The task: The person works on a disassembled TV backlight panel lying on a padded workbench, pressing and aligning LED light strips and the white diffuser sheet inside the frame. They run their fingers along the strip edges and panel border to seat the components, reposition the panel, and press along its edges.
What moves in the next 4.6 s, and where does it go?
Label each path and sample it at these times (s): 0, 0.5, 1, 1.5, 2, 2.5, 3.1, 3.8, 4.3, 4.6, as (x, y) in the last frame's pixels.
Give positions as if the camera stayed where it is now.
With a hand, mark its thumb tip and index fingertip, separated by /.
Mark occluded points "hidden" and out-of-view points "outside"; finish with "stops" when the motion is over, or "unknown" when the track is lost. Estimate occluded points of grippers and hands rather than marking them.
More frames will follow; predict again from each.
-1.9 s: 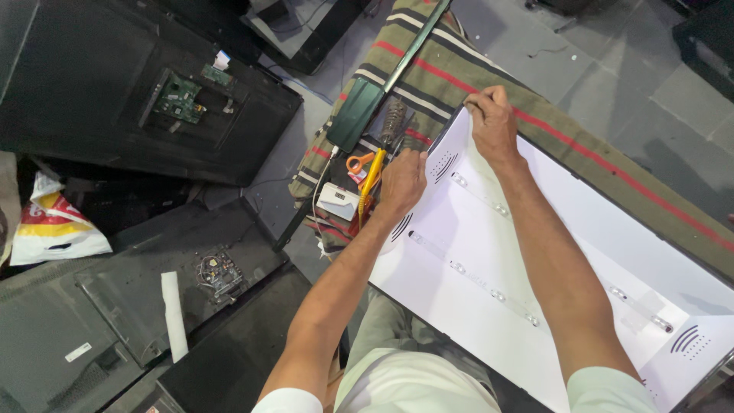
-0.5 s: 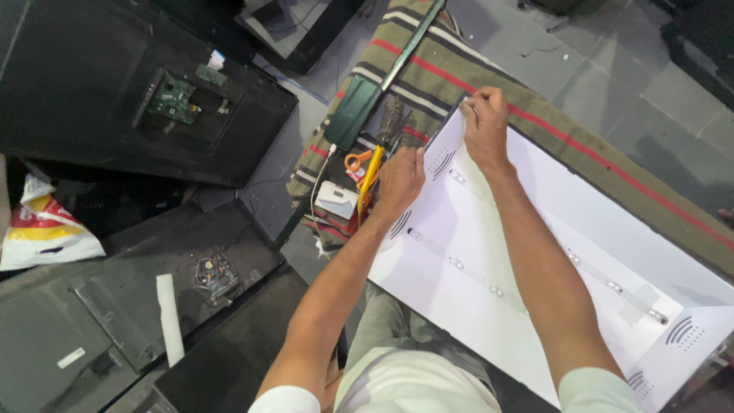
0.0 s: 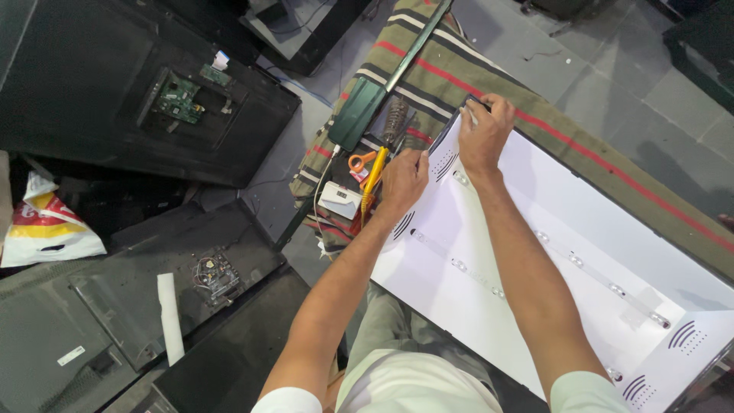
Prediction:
left hand: (425, 154)/(422, 161) (426, 155)/(426, 159) (430, 153)/(428, 159) (429, 152)/(427, 159) (428, 152)/(429, 153) (428, 152)/(427, 155) (427, 152)/(427, 156) (427, 150)/(427, 154) (426, 151)/(426, 150) (428, 144)/(427, 134)
right hand: (461, 113)/(468, 103) (471, 103)/(470, 104) (466, 103)/(468, 109) (479, 106)/(474, 107) (467, 97)/(467, 105) (467, 98)/(466, 104) (466, 98)/(463, 103) (461, 99)/(465, 106) (465, 105)/(470, 107) (468, 104)/(467, 105)

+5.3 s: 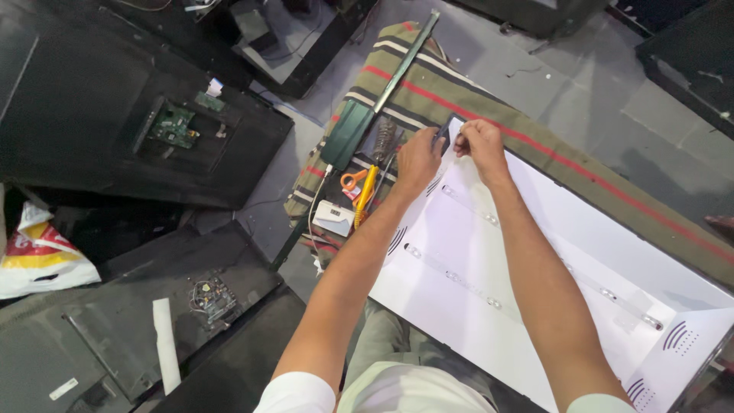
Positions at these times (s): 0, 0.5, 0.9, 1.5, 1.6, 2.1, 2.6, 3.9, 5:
white reflector sheet in TV backlight panel: (528, 274) (527, 275) (527, 278) (526, 283) (526, 283) (522, 296) stops
left hand: (444, 136)/(437, 127) (444, 145)/(438, 141) (444, 133)/(433, 132) (448, 124)/(433, 129) (448, 124)/(436, 124) (459, 143)/(451, 126) (526, 221)/(543, 202) (524, 254)/(519, 248) (514, 248)/(521, 241)
right hand: (462, 120)/(456, 126) (491, 113)/(488, 122) (484, 205)/(481, 223) (479, 255)/(477, 255) (509, 251)/(506, 250) (560, 230)/(567, 216) outside (608, 301)/(616, 301) (612, 307)/(613, 302)

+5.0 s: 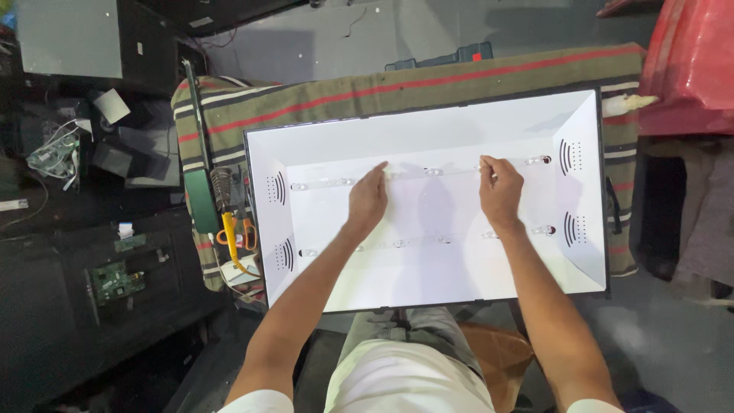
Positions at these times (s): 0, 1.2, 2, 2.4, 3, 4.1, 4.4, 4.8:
left hand: (382, 176)/(385, 166) (399, 227)/(422, 234) (474, 189)/(471, 185) (483, 174)/(479, 148) (472, 128)/(464, 106) (472, 114)/(468, 110) (474, 114)/(474, 106) (492, 129)/(505, 110)
right hand: (481, 163)/(481, 158) (410, 283)/(399, 274) (666, 176)/(676, 184) (663, 163)/(664, 152) (540, 116)/(562, 98) (541, 106)/(548, 94) (544, 106)/(546, 96) (557, 103)/(558, 97)

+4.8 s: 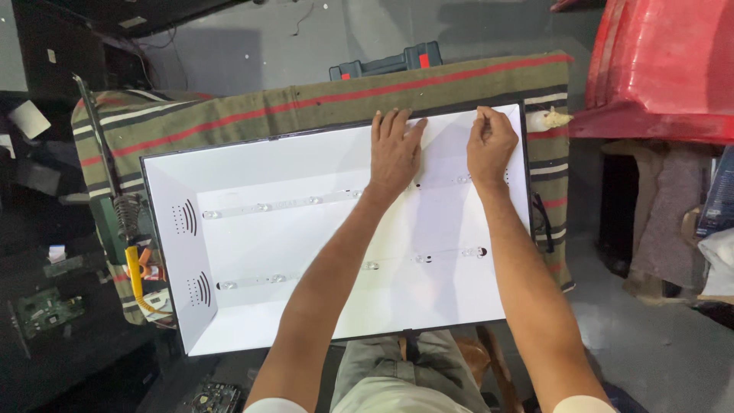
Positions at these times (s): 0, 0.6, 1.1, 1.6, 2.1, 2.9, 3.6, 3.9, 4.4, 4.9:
white reflector sheet in TV backlight panel: (342, 231) (343, 228) (343, 225) (346, 223) (346, 220) (347, 217) stops
left hand: (414, 141)/(423, 121) (418, 137)/(425, 119) (421, 131)/(426, 113) (423, 130)/(429, 111) (424, 128)/(430, 109) (426, 126)/(431, 105) (428, 125)/(431, 104) (428, 124)/(431, 103) (428, 123)/(430, 102) (453, 110)/(453, 94)
right hand: (478, 112)/(478, 106) (472, 109)/(474, 103) (473, 104)/(472, 100) (479, 106)/(478, 99) (470, 101)/(473, 99) (475, 97)/(476, 94) (474, 97)/(480, 89) (475, 95)/(479, 93) (475, 97)/(482, 94) (475, 90)/(482, 90)

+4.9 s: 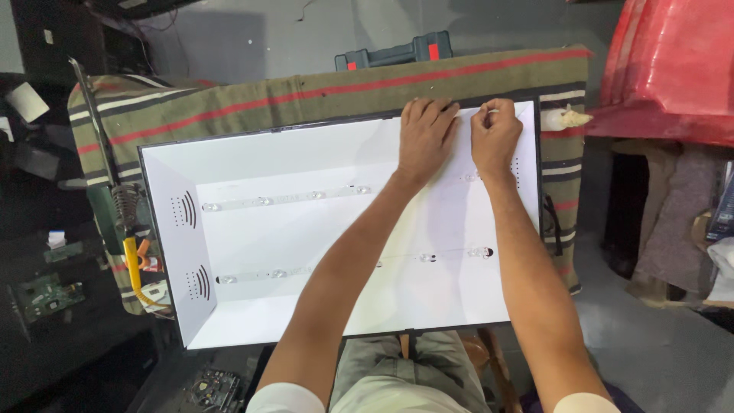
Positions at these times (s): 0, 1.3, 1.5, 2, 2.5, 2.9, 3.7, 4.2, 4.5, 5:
left hand: (455, 124)/(456, 108) (481, 115)/(482, 103) (480, 112)/(479, 100) (475, 109)/(473, 101) (469, 107)/(471, 101) (465, 105)/(470, 88) (465, 157)/(468, 165) (469, 188)/(469, 193) (466, 205)/(467, 210) (491, 215)/(495, 212)
right hand: (479, 104)/(485, 105) (499, 103)/(495, 94) (498, 102)/(495, 94) (483, 110)/(487, 98) (479, 105)/(478, 99) (481, 92)/(483, 92) (476, 166)/(474, 155) (475, 201)/(472, 188) (489, 214)/(485, 201) (620, 98)/(615, 98)

